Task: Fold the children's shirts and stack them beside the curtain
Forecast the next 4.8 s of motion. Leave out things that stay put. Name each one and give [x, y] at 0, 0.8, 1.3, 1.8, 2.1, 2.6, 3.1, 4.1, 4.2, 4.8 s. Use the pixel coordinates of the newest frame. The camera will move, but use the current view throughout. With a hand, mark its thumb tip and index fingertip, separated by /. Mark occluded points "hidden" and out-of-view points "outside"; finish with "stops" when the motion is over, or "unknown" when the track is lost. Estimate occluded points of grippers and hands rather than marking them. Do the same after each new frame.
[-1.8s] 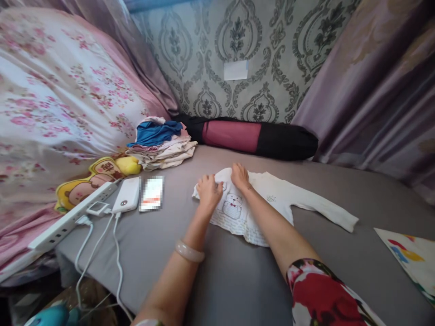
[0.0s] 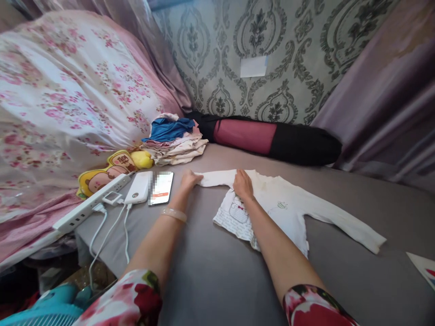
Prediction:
left hand: [202, 176]/[197, 177] [199, 168]/[197, 166] [196, 167]/[193, 163] [204, 174]/[201, 173] [219, 201]/[214, 201] [222, 228]/[225, 206] [217, 217]/[222, 211] [246, 216]/[250, 211] [253, 219]/[256, 209] [258, 240]/[254, 238]
right hand: [237, 175]/[236, 171] [230, 178]/[232, 170] [228, 177]/[234, 170] [258, 177]/[258, 171] [304, 227]/[302, 227] [308, 261]/[301, 244] [309, 260]/[307, 243] [285, 222]/[280, 209] [276, 218]/[278, 205] [268, 231]/[267, 223]

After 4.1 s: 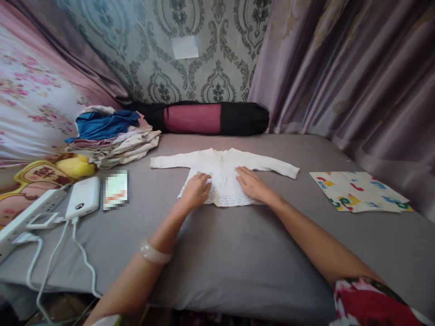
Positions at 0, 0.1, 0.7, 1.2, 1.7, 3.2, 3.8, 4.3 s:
left hand: [209, 184]/[212, 179] [216, 185]/[217, 177] [220, 197]/[218, 198] [220, 203]/[216, 203] [221, 202]/[220, 207] [228, 202]/[229, 189] [222, 197]/[222, 185] [188, 180]/[188, 178]
right hand: [239, 177]/[235, 171] [233, 179]/[234, 169] [228, 189]/[227, 184] [227, 201]/[226, 202] [226, 190]/[225, 194] [224, 159]/[227, 152] [229, 200]/[224, 186] [211, 182]/[207, 179]

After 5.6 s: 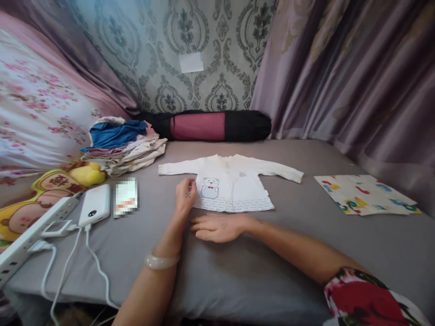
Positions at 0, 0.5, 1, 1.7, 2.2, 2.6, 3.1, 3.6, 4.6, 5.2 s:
left hand: [194, 184]/[195, 181] [231, 200]/[233, 196] [231, 200]/[234, 196] [246, 172]/[249, 172] [256, 171]/[254, 163] [261, 178]/[255, 160] [254, 165]/[246, 155] unknown
right hand: [196, 238]/[188, 234] [273, 159]/[267, 159] [281, 169]/[276, 166] [293, 170]/[294, 169] [293, 144]/[293, 148] [280, 140]/[277, 144] [271, 143]/[271, 146] [249, 151]/[237, 156] [233, 166]/[236, 160] [235, 166]/[239, 160]

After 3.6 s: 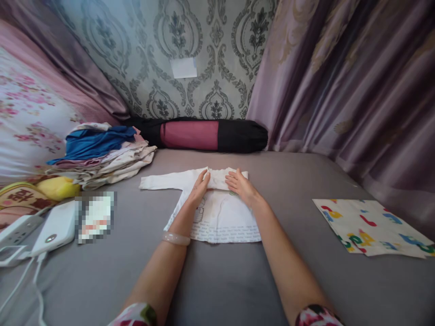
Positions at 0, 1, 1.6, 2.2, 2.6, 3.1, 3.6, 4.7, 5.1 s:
right hand: [239, 168]/[227, 172] [223, 183]/[228, 174] [225, 182]/[231, 175] [237, 182]/[243, 174] [230, 180]/[239, 172] [223, 178]/[230, 171] [217, 180]/[223, 172] [198, 176]/[202, 169] [199, 177]/[202, 169]

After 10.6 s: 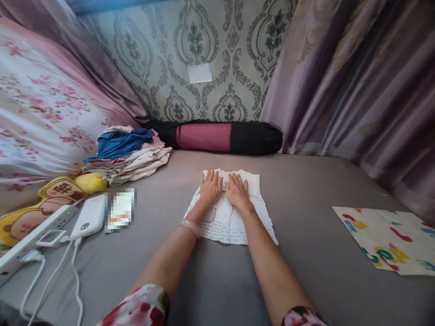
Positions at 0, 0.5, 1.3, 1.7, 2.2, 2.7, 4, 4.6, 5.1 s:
left hand: [221, 180]/[219, 173] [223, 183]/[219, 175] [224, 184]/[219, 176] [225, 183]/[224, 175] [224, 185]/[224, 178] [220, 197]/[221, 185] [222, 221]/[224, 206] [204, 224]/[207, 208] [188, 212]/[188, 201]
right hand: [227, 183]/[229, 175] [231, 184]/[232, 177] [241, 182]/[246, 178] [232, 182]/[233, 174] [230, 185]/[230, 178] [232, 200]/[230, 188] [227, 222]/[229, 205] unknown

